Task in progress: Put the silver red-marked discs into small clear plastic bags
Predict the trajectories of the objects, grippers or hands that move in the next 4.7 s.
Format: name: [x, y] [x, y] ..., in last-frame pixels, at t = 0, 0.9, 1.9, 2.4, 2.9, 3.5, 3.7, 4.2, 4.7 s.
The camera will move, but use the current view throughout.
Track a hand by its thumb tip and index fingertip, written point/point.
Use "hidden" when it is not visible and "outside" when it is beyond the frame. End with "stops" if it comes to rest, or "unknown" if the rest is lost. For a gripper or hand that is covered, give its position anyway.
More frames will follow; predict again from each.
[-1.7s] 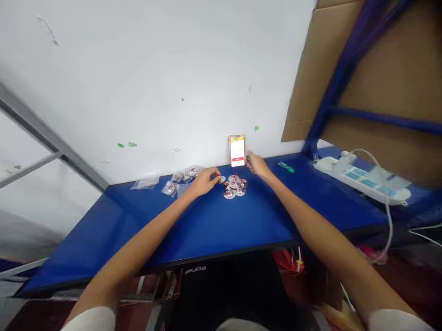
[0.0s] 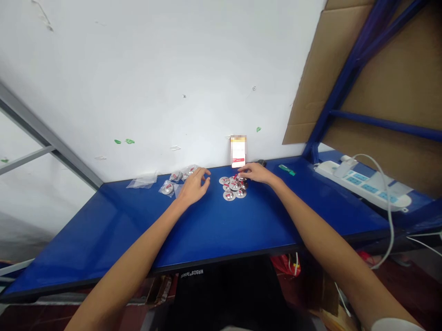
small clear plastic bag: [178, 189] [178, 189] [178, 189] [178, 189] [178, 189] [178, 189] [182, 189] [192, 188] [195, 188]
left hand: [208, 179]/[211, 176] [208, 180]/[212, 179] [210, 182]/[214, 182] [211, 182]/[214, 183] [211, 183]/[214, 183] [208, 180]/[212, 180] [200, 177]/[202, 178] [189, 202]/[192, 188] [191, 199]/[194, 189]
right hand: [239, 175]/[238, 172] [244, 175]/[244, 173] [240, 178]/[238, 177] [241, 177]/[240, 177] [241, 177]/[241, 177] [240, 173]/[241, 173] [239, 167]/[240, 169] [237, 166]/[236, 171] [230, 199]/[221, 182]

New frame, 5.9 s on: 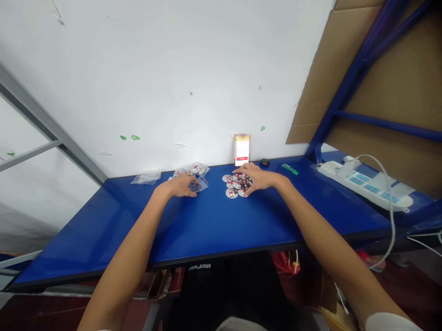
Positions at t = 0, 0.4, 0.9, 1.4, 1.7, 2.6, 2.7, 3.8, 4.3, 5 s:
small clear plastic bag: [200, 185] [199, 185] [199, 185] [199, 185] [200, 181] [169, 165] [152, 172] hidden hidden hidden
small clear plastic bag: [170, 185] [170, 185] [170, 185] [170, 185] [170, 185] [170, 185] [170, 185] [189, 174] [211, 175] [181, 182]
silver red-marked disc: [171, 185] [171, 185] [171, 185] [171, 185] [171, 185] [171, 185] [171, 185] [189, 172] [207, 180] [225, 172]
left hand: [195, 196]/[198, 185] [196, 196]/[198, 184] [195, 196]/[197, 184] [195, 196]/[198, 184] [193, 189]/[197, 186] [173, 166]/[176, 165] [154, 163]/[157, 160] [189, 172]/[187, 173] [211, 171]/[211, 172] [189, 165]/[190, 160]
right hand: [244, 197]/[231, 173] [243, 198]/[230, 174] [244, 195]/[233, 172] [241, 184]/[235, 167] [235, 173]/[232, 166] [230, 176]/[225, 174] [230, 177]/[225, 174] [215, 186]/[210, 180] [209, 184]/[206, 185] [225, 171]/[221, 171]

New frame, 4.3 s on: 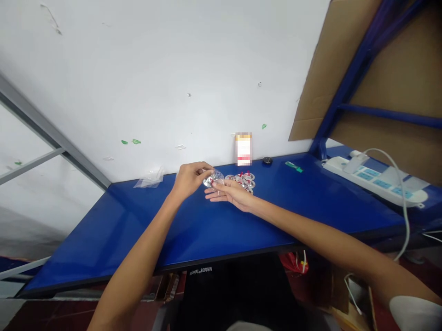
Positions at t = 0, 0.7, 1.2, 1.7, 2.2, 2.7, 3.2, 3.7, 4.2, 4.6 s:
small clear plastic bag: [213, 177] [185, 187] stops
silver red-marked disc: [209, 181] [228, 173] [225, 179] [224, 179] hidden hidden hidden hidden hidden hidden
left hand: [214, 172]/[214, 173] [192, 167]/[192, 162] [223, 177]/[223, 177] [226, 177]/[221, 177] [224, 178]/[221, 175] [217, 180]/[219, 183] stops
right hand: [212, 185]/[209, 186] [228, 171]/[223, 171] [225, 175]/[227, 181] [225, 180]/[226, 177] [248, 179]/[245, 180] [257, 185]/[254, 187] [257, 187]/[254, 188] [257, 188]/[253, 189] [257, 189]/[253, 189] [262, 176]/[260, 178]

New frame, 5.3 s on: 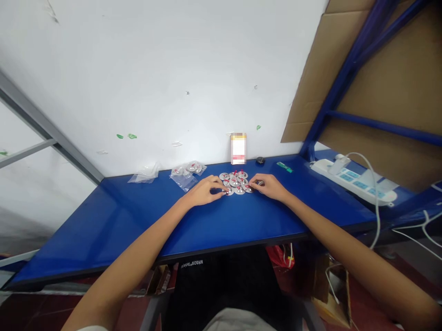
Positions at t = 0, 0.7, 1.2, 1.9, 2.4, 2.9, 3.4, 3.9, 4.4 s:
silver red-marked disc: hidden hidden hidden hidden hidden hidden [223, 177] [218, 180] [208, 176]
left hand: [224, 193]/[229, 191] [223, 195]/[228, 193] [220, 186]/[224, 187] [236, 202]/[243, 194] [234, 200]/[240, 195] [232, 195]/[236, 193] [221, 179]/[224, 179] [221, 181]/[219, 176] [207, 173]/[204, 174]
right hand: [250, 184]/[249, 186] [250, 183]/[249, 185] [250, 182]/[247, 183] [248, 185]/[246, 187] [248, 186]/[246, 188] [247, 186]/[245, 187] [240, 170]/[238, 176] [215, 166]/[212, 167] [247, 160]/[244, 165]

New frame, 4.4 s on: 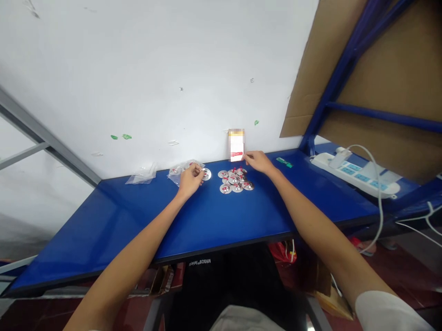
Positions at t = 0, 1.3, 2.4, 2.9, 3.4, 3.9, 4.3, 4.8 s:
silver red-marked disc: [207, 175] [206, 174] [226, 173] [224, 174] [224, 174] [224, 174] [224, 174] hidden
left hand: [205, 172]/[202, 173] [212, 169]/[213, 171] [223, 169]/[223, 170] [221, 167]/[221, 168] [218, 165]/[218, 168] [219, 167]/[219, 169] [220, 168]/[220, 170] [232, 174]/[233, 174]
right hand: [245, 157]/[243, 162] [225, 172]/[226, 172] [242, 167]/[235, 166] [234, 181]/[231, 179] [234, 174]/[233, 174] [233, 176]/[232, 175] [234, 179]/[233, 178] [239, 165]/[236, 169]

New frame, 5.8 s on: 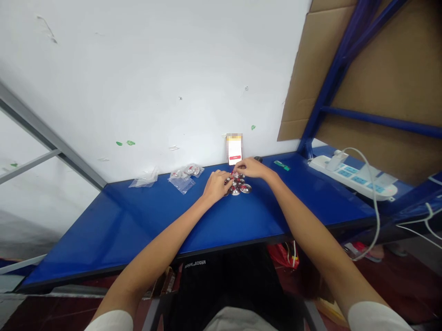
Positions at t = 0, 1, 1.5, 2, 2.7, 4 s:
small clear plastic bag: [182, 183] [184, 185] [185, 186] [183, 181] [166, 174] hidden
left hand: [233, 179]/[234, 180] [208, 166]/[211, 167] [190, 180]/[188, 178] [187, 181]/[193, 181] [181, 165]/[183, 169] [185, 170]/[188, 171]
right hand: [238, 171]/[234, 174] [236, 171]/[233, 174] [235, 161]/[229, 161] [227, 166]/[220, 165] [224, 170]/[218, 169] [222, 173]/[215, 173]

